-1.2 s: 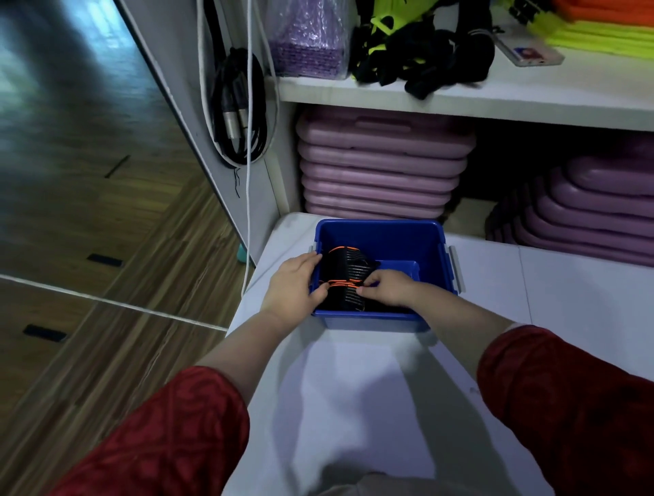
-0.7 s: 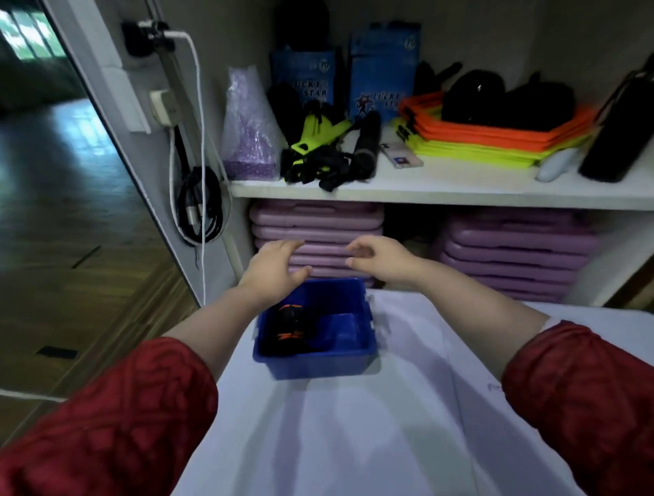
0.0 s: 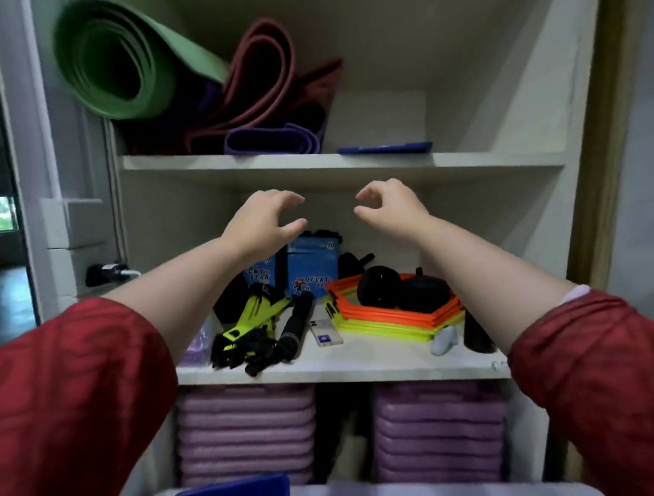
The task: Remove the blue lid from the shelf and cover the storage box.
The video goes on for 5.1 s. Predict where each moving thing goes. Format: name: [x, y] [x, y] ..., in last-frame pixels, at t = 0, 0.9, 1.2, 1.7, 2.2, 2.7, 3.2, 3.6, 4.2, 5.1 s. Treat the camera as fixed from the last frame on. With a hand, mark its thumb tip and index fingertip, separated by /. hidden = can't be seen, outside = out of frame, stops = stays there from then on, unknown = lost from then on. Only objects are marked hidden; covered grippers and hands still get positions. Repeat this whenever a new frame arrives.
blue plastic lid with handle: [386, 149] [379, 144] [380, 95] [325, 145] [232, 421] outside outside outside outside outside
left hand: [306, 220]/[302, 199] [341, 183]/[337, 163] [344, 171]/[333, 132] [257, 177]/[222, 128] [169, 438]/[169, 402] outside outside outside outside outside
right hand: [358, 206]/[358, 196] [409, 137]/[405, 135] [442, 107]/[440, 103] [411, 163]/[412, 161] [304, 420]/[303, 416] outside outside outside outside outside

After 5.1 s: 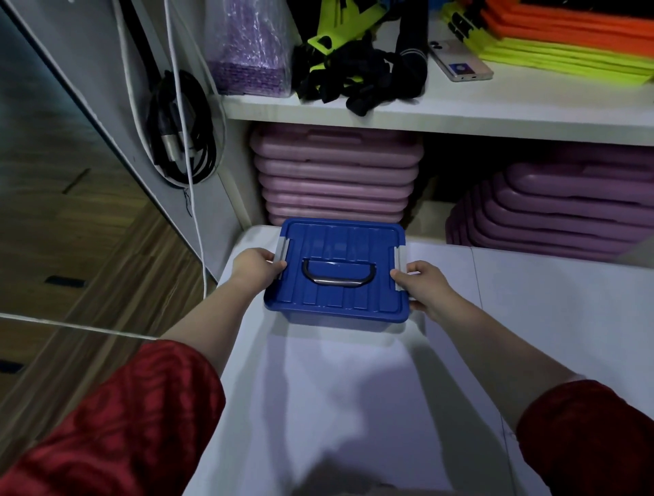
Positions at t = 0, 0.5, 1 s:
blue plastic lid with handle: [339, 268] [351, 245] [350, 244]
left hand: [284, 259]/[273, 261] [298, 238]/[286, 236] [294, 252]/[287, 246]
right hand: [391, 269]/[400, 272] [400, 247]/[408, 253] [411, 258]/[414, 257]

